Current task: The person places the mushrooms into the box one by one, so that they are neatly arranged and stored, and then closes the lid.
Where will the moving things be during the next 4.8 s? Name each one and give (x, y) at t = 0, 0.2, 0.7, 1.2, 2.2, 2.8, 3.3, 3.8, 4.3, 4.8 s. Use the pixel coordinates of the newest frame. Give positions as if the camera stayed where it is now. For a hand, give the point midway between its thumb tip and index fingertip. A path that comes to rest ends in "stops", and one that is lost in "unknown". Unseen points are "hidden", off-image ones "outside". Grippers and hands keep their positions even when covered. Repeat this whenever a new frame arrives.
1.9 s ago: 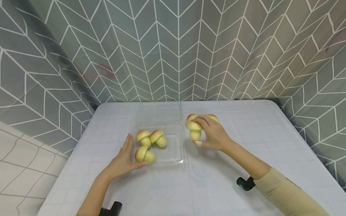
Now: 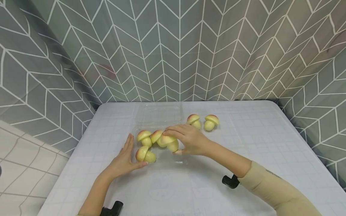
yellow toy mushroom with red-tipped cap: (171, 142) (167, 145) (164, 151) (161, 153) stops
right hand: (167, 144) (164, 147) (162, 154) (161, 154) (163, 150) (174, 141) (191, 132) (201, 126) (208, 124) (212, 123)

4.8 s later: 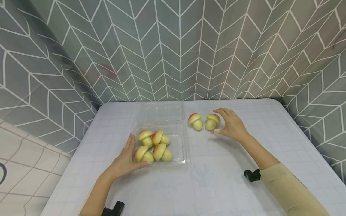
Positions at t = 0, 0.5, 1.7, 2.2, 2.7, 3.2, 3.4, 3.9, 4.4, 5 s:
yellow toy mushroom with red-tipped cap: (212, 122) (213, 122) (212, 131) (208, 126) (200, 126) (192, 129) (186, 132) (180, 133) (176, 135) (174, 136)
right hand: (213, 123) (212, 123) (210, 132) (206, 127) (199, 126) (190, 130) (185, 133) (178, 135) (175, 136) (173, 136)

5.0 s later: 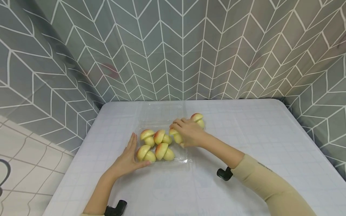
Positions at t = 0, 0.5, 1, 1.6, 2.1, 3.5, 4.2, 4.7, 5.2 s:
yellow toy mushroom with red-tipped cap: (198, 121) (198, 121) (198, 121) (198, 121) (198, 121) (198, 121) (198, 121) (199, 124) (202, 129)
right hand: (175, 136) (175, 138) (175, 138) (174, 136) (178, 133) (199, 123) (196, 125) (198, 126) (200, 129)

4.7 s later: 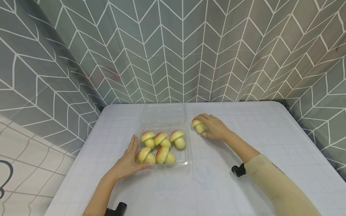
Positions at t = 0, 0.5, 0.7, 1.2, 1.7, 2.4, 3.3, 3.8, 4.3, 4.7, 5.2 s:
yellow toy mushroom with red-tipped cap: (199, 125) (201, 130) (202, 130) (198, 126) (190, 125) (179, 137) (178, 148) (176, 151) stops
right hand: (198, 127) (200, 131) (201, 131) (197, 127) (190, 126) (178, 138) (177, 151) (175, 153) (178, 152) (177, 152) (176, 144)

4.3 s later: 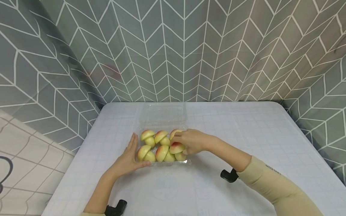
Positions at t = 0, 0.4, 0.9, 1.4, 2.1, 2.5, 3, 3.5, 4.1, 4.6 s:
clear plastic box's hinged lid: (164, 112) (164, 112) (164, 112) (164, 112) (163, 112) (162, 106) (161, 111) (160, 130) (162, 143) (162, 144)
right hand: (178, 151) (177, 150) (177, 142) (184, 114) (182, 116) (185, 111) (187, 119) (192, 139) (194, 151) (193, 156)

